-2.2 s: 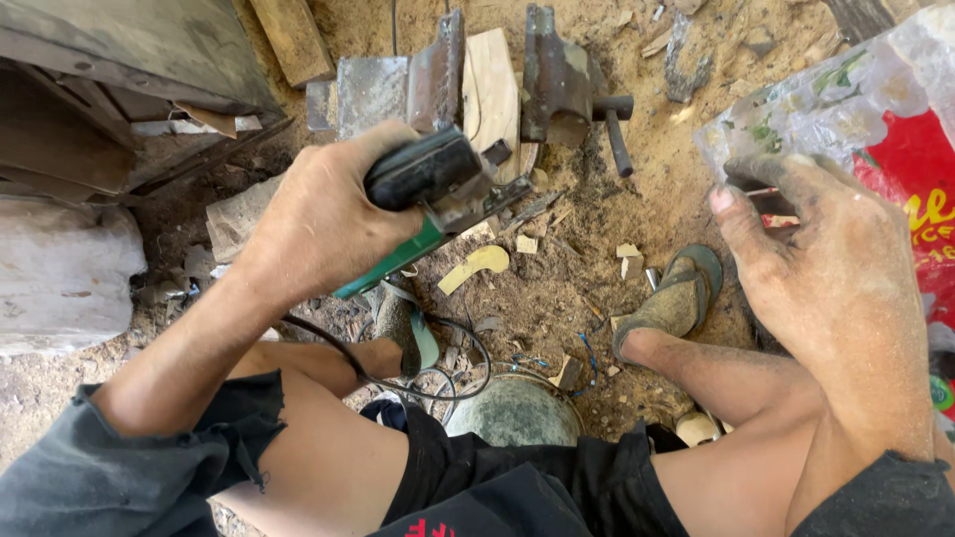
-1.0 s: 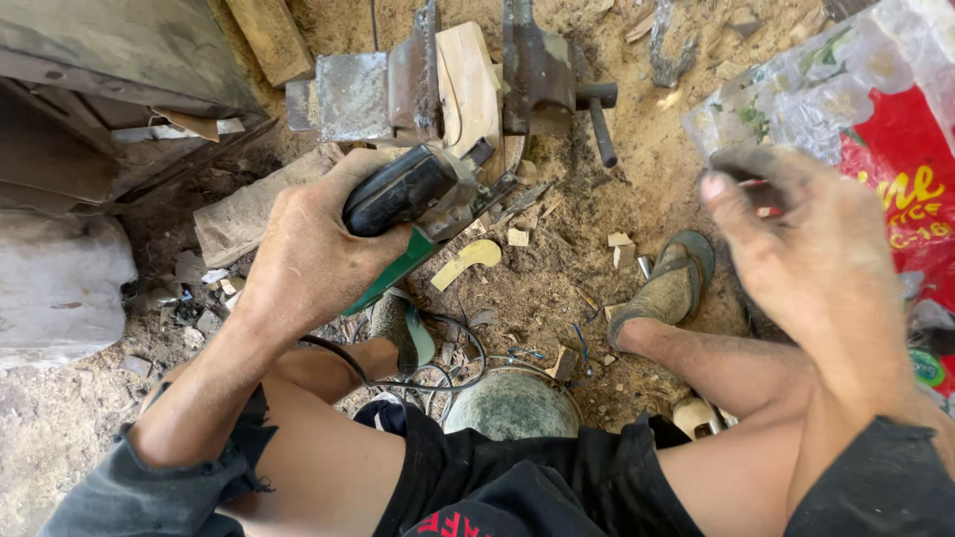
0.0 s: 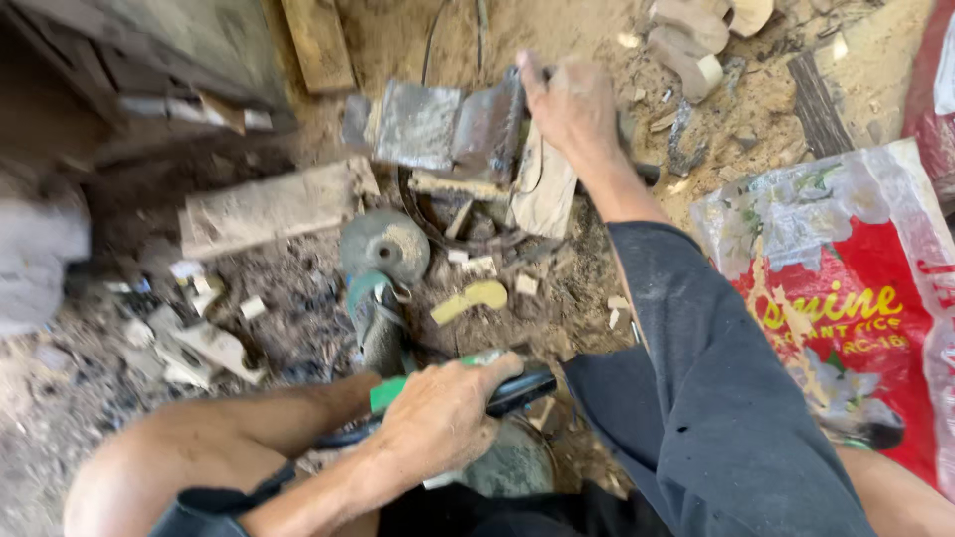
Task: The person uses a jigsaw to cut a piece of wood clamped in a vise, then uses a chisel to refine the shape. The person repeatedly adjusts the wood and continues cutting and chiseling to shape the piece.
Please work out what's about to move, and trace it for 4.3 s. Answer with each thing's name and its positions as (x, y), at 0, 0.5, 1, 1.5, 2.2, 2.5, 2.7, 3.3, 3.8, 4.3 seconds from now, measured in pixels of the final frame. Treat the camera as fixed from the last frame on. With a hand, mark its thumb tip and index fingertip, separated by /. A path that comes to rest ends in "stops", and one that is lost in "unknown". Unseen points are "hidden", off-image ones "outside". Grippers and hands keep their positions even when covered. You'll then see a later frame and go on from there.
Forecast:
green and black jigsaw: (463, 391) (440, 382) (445, 360) (469, 363) (481, 346) (490, 372) (487, 407) (450, 403) (522, 328) (525, 242)
metal vise on wheel base: (485, 131) (492, 137) (489, 146) (490, 133) (492, 140) (484, 123) (483, 131) (494, 126) (494, 126) (502, 113)
left hand: (479, 420)/(518, 376) (462, 416)/(499, 368) (479, 391)/(508, 348) (496, 400)/(534, 361) (502, 380)/(539, 346) (511, 399)/(549, 365) (524, 430)/(553, 391) (502, 425)/(511, 397) (532, 348)/(539, 299) (518, 255)/(537, 194)
right hand: (518, 50)/(550, 97) (531, 61)/(567, 111) (720, 156)/(706, 151) (614, 174)/(631, 129) (634, 172)/(651, 153) (666, 228)/(658, 210) (658, 207)/(634, 222) (704, 150)/(686, 194) (772, 105)/(767, 122) (681, 182)/(696, 186)

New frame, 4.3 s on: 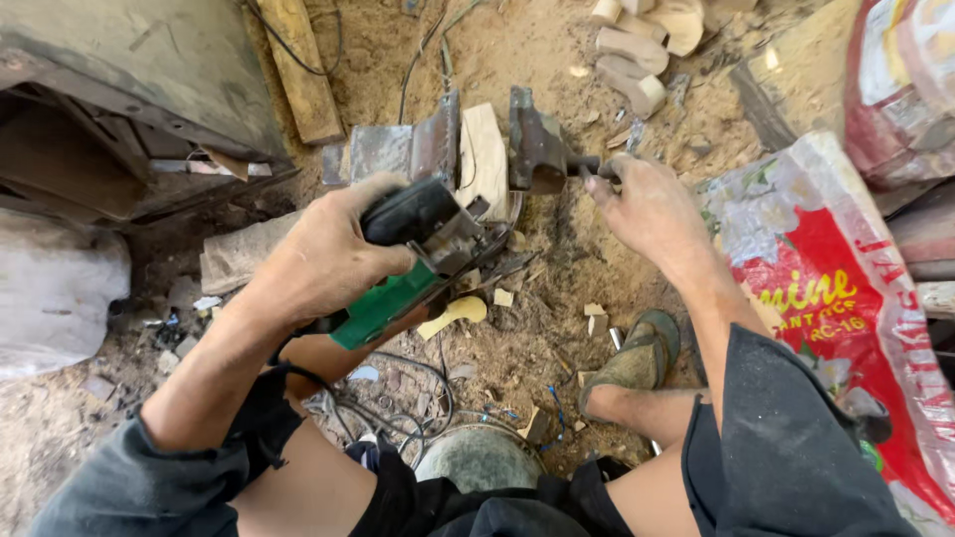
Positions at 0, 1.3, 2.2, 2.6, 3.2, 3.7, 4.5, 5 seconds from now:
green and black jigsaw: (418, 251) (448, 241) (448, 250) (463, 280) (457, 366) (516, 364) (486, 388) (470, 395)
metal vise on wheel base: (436, 149) (443, 160) (441, 166) (451, 180) (451, 180) (470, 178) (471, 193) (476, 192)
left hand: (410, 262)/(426, 211) (436, 245)/(442, 208) (437, 253)/(446, 212) (472, 310)/(453, 269) (444, 153)/(433, 174) (565, 162)/(552, 140) (552, 190)/(542, 160) (553, 188)/(545, 164)
right hand: (591, 191)/(612, 192) (576, 222)/(595, 200) (570, 217)/(576, 198) (501, 329)/(521, 314) (429, 382)/(445, 364) (496, 397)/(509, 394) (436, 376)/(464, 373) (430, 379)/(459, 378)

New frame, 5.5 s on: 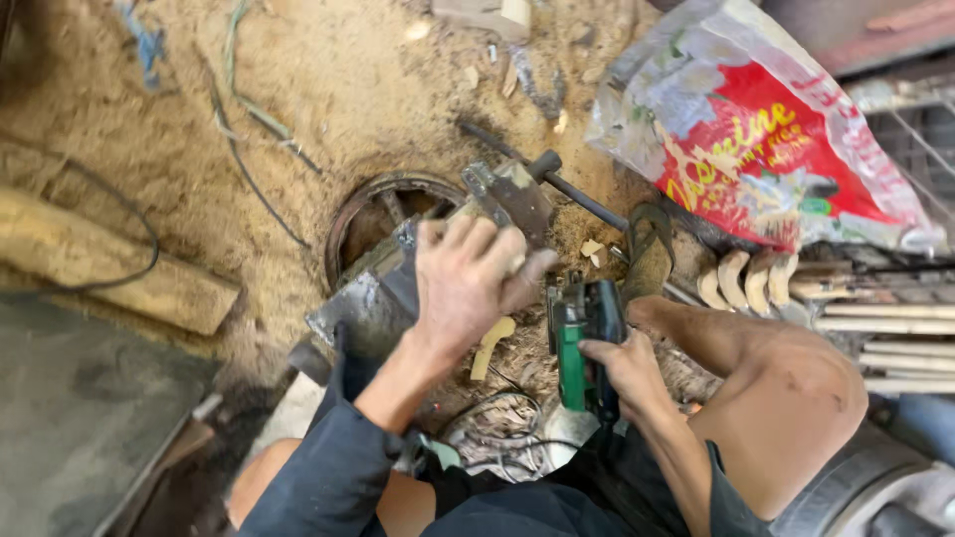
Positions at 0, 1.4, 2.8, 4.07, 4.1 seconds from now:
green and black jigsaw: (586, 340) (562, 380) (577, 404) stops
pale wood block with curved line: (489, 310) (489, 310) (530, 447) (511, 515) (508, 520)
left hand: (542, 246)/(510, 239) (522, 406)/(505, 403) outside outside outside
right hand: (583, 345)/(582, 347) (553, 392)/(537, 356) (518, 377)/(503, 321) (482, 381)/(470, 351) (483, 385)/(473, 357)

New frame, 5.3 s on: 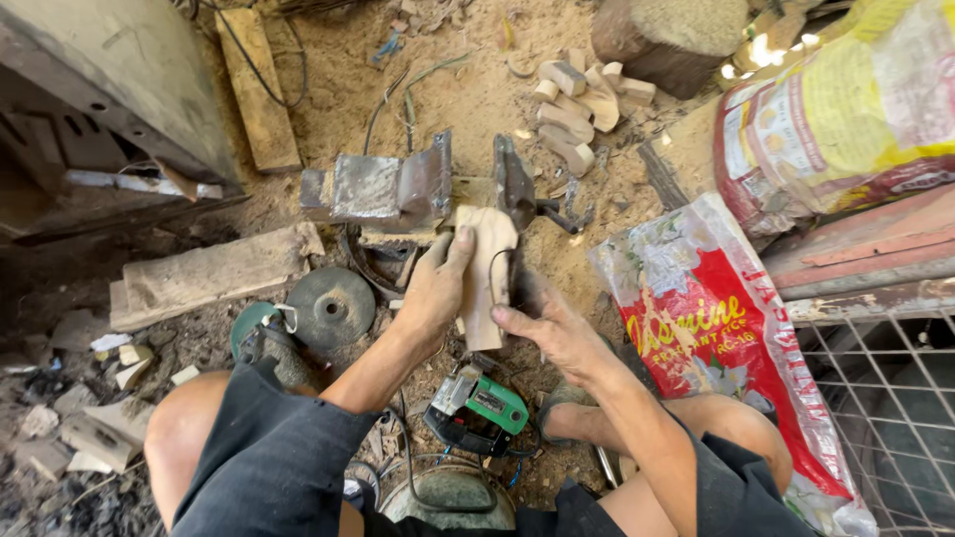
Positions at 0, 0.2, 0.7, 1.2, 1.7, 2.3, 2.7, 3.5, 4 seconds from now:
pale wood block with curved line: (485, 276) (502, 281) (523, 280) (529, 274) (547, 294) (633, 155) (633, 155) hidden hidden
weathered wooden plank: (221, 270) (221, 270) (221, 270) (221, 270) (221, 270) (221, 270) (221, 270) (222, 274) (138, 347)
left hand: (463, 233)/(473, 234) (470, 222)/(511, 235) (470, 220)/(508, 216) (463, 215)/(524, 223) (450, 244)/(482, 270) (571, 474)/(548, 467) outside (243, 297)/(235, 244) (136, 363)/(142, 330)
right hand: (495, 314)/(493, 284) (512, 327)/(525, 281) (502, 353)/(537, 277) (546, 322)/(587, 260) (577, 284)/(551, 289) (574, 346)/(568, 303) (530, 367)/(530, 324) (539, 318)/(515, 282) (518, 327)/(489, 285)

